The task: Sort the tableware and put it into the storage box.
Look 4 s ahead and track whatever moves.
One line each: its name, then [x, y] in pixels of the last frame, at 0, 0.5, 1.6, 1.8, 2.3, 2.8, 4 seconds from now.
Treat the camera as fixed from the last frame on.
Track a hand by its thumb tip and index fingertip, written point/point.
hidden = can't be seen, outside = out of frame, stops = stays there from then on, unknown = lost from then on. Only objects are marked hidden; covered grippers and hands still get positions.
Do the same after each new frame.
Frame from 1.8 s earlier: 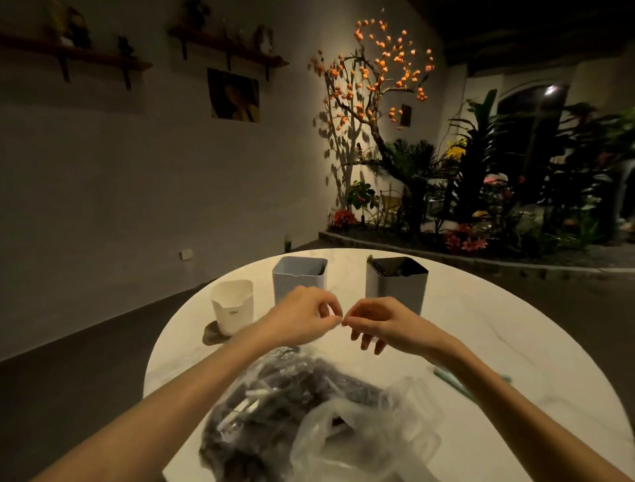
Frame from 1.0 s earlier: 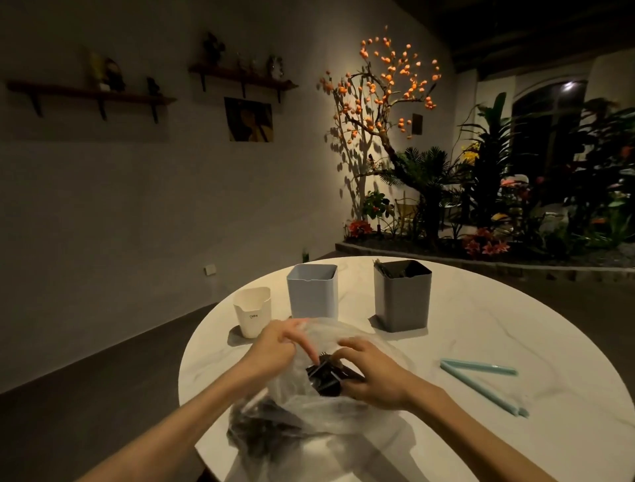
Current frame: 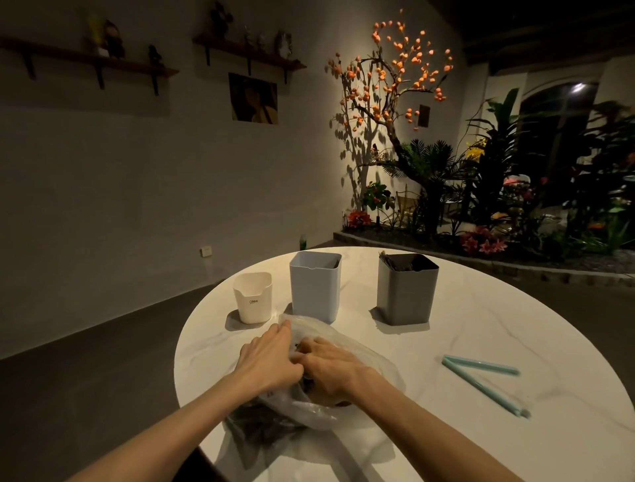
translucent plastic bag of cutlery: [313, 398] [308, 402] [304, 394] [300, 392] [310, 381] [347, 380] [355, 357]
bunch of black plastic forks: hidden hidden [296, 364] [299, 348] [319, 326] [388, 266] [348, 321]
bunch of black plastic knives: hidden hidden [300, 364] [302, 346] [324, 323] [401, 265] [366, 321]
left hand: [301, 366]/[290, 318] [277, 376]/[292, 321] [283, 376]/[288, 312] [280, 364]/[290, 297] [292, 342]/[300, 290] [352, 344]/[381, 340] [351, 301]/[357, 309]
right hand: [299, 383]/[284, 361] [309, 374]/[305, 356] [307, 368]/[296, 354] [321, 346]/[318, 340] [349, 326]/[348, 332] [378, 277]/[379, 284] [381, 334]/[381, 326]

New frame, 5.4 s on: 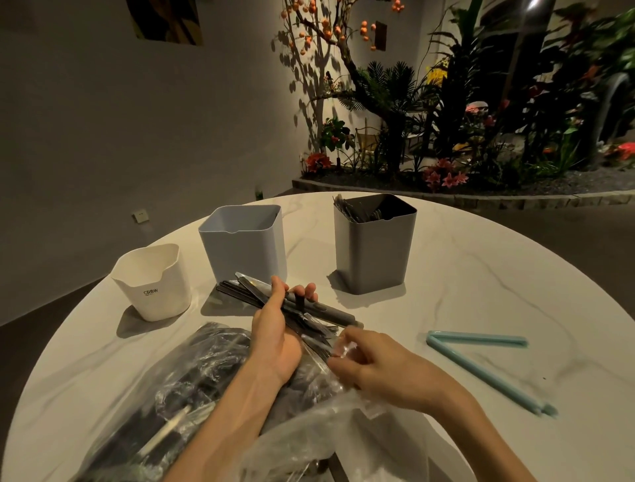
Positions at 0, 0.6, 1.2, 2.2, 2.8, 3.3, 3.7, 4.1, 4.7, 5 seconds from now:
bunch of black plastic forks: [283, 313] [284, 312] [303, 320] [316, 323] [314, 325] [319, 328] [316, 328] stops
bunch of black plastic knives: [301, 302] [300, 300] [316, 310] [328, 321] [329, 325] [342, 334] [343, 338] [342, 337] [329, 328] [328, 332]
small clear plastic utensils: [319, 353] [325, 340] [333, 298] [338, 308] [345, 316] [347, 312] [367, 299] [363, 300] [343, 322] [351, 316]
left hand: [284, 273]/[294, 285] [284, 274]/[294, 284] [310, 277]/[319, 288] [339, 296]/[353, 312] [332, 297]/[343, 304] [340, 298]/[359, 309] [333, 302]/[343, 301] [333, 301]/[346, 300] [329, 296]/[335, 307] [325, 293]/[338, 301]
right hand: [322, 359]/[331, 355] [332, 344]/[327, 340] [344, 311]/[337, 307] [329, 333]/[335, 320] [339, 321]/[338, 323] [348, 299]/[337, 318] [363, 287]/[344, 318] [358, 303]/[340, 311] [332, 339]/[331, 327] [339, 324]/[346, 338]

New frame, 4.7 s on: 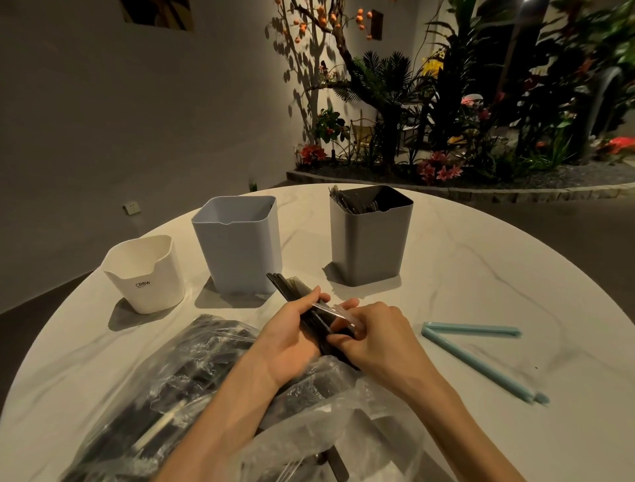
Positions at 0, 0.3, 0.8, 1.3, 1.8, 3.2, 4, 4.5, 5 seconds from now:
bunch of black plastic forks: [310, 320] [308, 318] [309, 317] [314, 318] [316, 318] [311, 321] [151, 265] [49, 278] [60, 289]
bunch of black plastic knives: [325, 320] [324, 324] [319, 319] [322, 320] [324, 320] [322, 325] [167, 268] [64, 279] [74, 293]
small clear plastic utensils: [339, 314] [348, 308] [352, 295] [351, 298] [369, 307] hidden [162, 193] [72, 206] hidden
left hand: [325, 288]/[332, 299] [322, 285]/[335, 293] [340, 278]/[355, 287] [348, 290]/[354, 302] [350, 295]/[357, 310] [343, 293]/[350, 298] [183, 222]/[177, 226] [85, 231]/[103, 245] [86, 240]/[96, 246]
right hand: [329, 331]/[327, 319] [335, 316]/[343, 329] [349, 301]/[343, 319] [351, 286]/[341, 292] [340, 308]/[356, 307] [361, 273]/[382, 314] [83, 136]/[131, 172] [48, 191]/[52, 185] [121, 219]/[127, 216]

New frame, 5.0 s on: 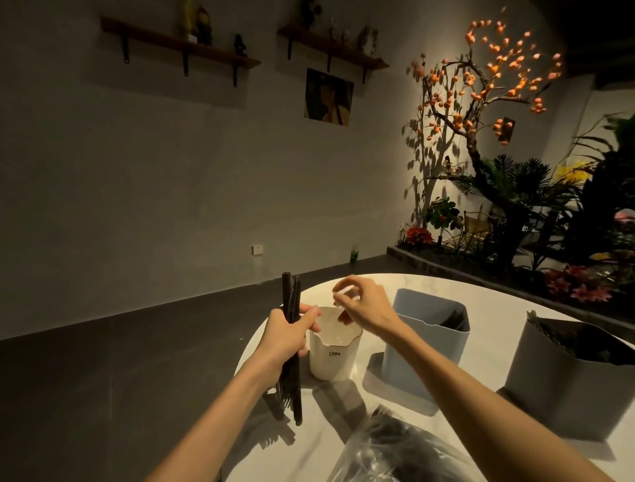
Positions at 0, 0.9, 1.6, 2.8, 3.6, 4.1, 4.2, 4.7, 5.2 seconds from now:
bunch of black plastic forks: [288, 343] [342, 329] [529, 436] [510, 458] [512, 465] [529, 476] [526, 473] [530, 478] [517, 472]
bunch of black plastic knives: [296, 350] [363, 338] [572, 440] [564, 476] outside [594, 476] outside outside outside
left hand: [317, 307]/[318, 313] [350, 262]/[366, 290] [558, 411]/[562, 398] [534, 441]/[546, 432] [541, 440]/[543, 420] [551, 435]/[572, 438] [551, 437]/[564, 432] [556, 445]/[574, 442] [539, 434]/[547, 424]
right hand: [334, 293]/[335, 290] [366, 323]/[350, 330] [601, 459]/[575, 444] [593, 478]/[584, 463] [584, 466]/[565, 479] [606, 460]/outside [611, 460]/outside [577, 471]/[563, 481] outside

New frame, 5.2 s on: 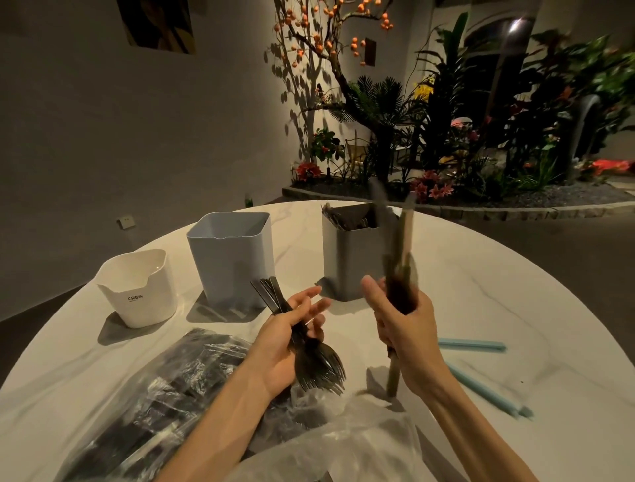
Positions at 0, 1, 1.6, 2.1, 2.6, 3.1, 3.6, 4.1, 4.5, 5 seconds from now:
bunch of black plastic forks: [299, 336] [282, 319] [321, 310] [360, 317] [315, 307] [313, 310] [296, 214] [294, 228] [286, 227] [269, 219]
bunch of black plastic knives: [399, 278] [350, 321] [388, 315] [393, 278] [390, 305] [390, 303] [382, 166] [364, 214] [355, 216] [355, 216]
left hand: [312, 300]/[324, 290] [257, 271]/[274, 313] [319, 283]/[353, 292] [372, 359]/[374, 303] [348, 316]/[329, 346] [350, 312]/[325, 332] [329, 211]/[308, 234] [322, 230]/[311, 249] [318, 230]/[303, 248] [308, 225]/[287, 247]
right hand: [369, 280]/[372, 300] [303, 330]/[310, 325] [353, 280]/[342, 299] [363, 280]/[365, 304] [353, 277]/[369, 318] [353, 278]/[378, 320] [364, 122]/[372, 165] [339, 167]/[345, 182] [359, 175]/[359, 180] [352, 153]/[350, 169]

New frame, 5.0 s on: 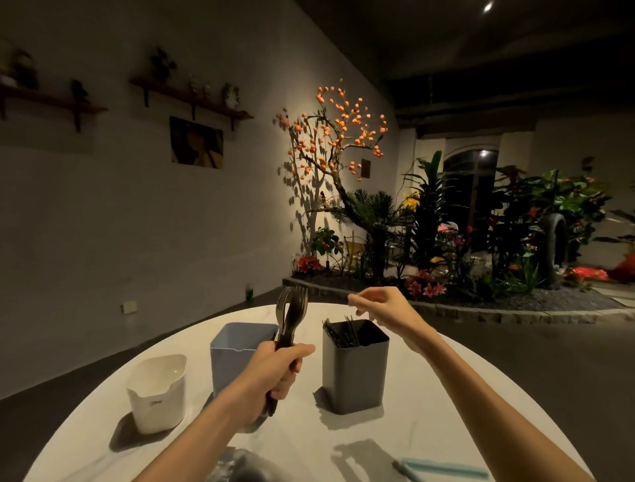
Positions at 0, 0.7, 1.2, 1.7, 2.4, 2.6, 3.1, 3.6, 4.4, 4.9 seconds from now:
translucent plastic bag of cutlery: [243, 469] [243, 469] [243, 469] [243, 469] [243, 469] [243, 469] [243, 469] outside outside outside
bunch of black plastic forks: [284, 344] [247, 286] [252, 330] [261, 338] [254, 331] [264, 341] stops
left hand: [313, 350]/[296, 369] [259, 321]/[256, 312] [222, 336]/[228, 323] [218, 339]/[225, 330] [218, 350]/[227, 344] [220, 360]/[230, 354] [241, 407]/[249, 403] outside/[256, 477] outside/[220, 417] outside/[218, 417]
right hand: [347, 294]/[346, 303] [240, 262]/[247, 258] [241, 311]/[253, 309] [269, 316]/[262, 311] [259, 309]/[261, 312] [264, 327]/[270, 325] [257, 374]/[261, 375] outside outside/[268, 474] outside

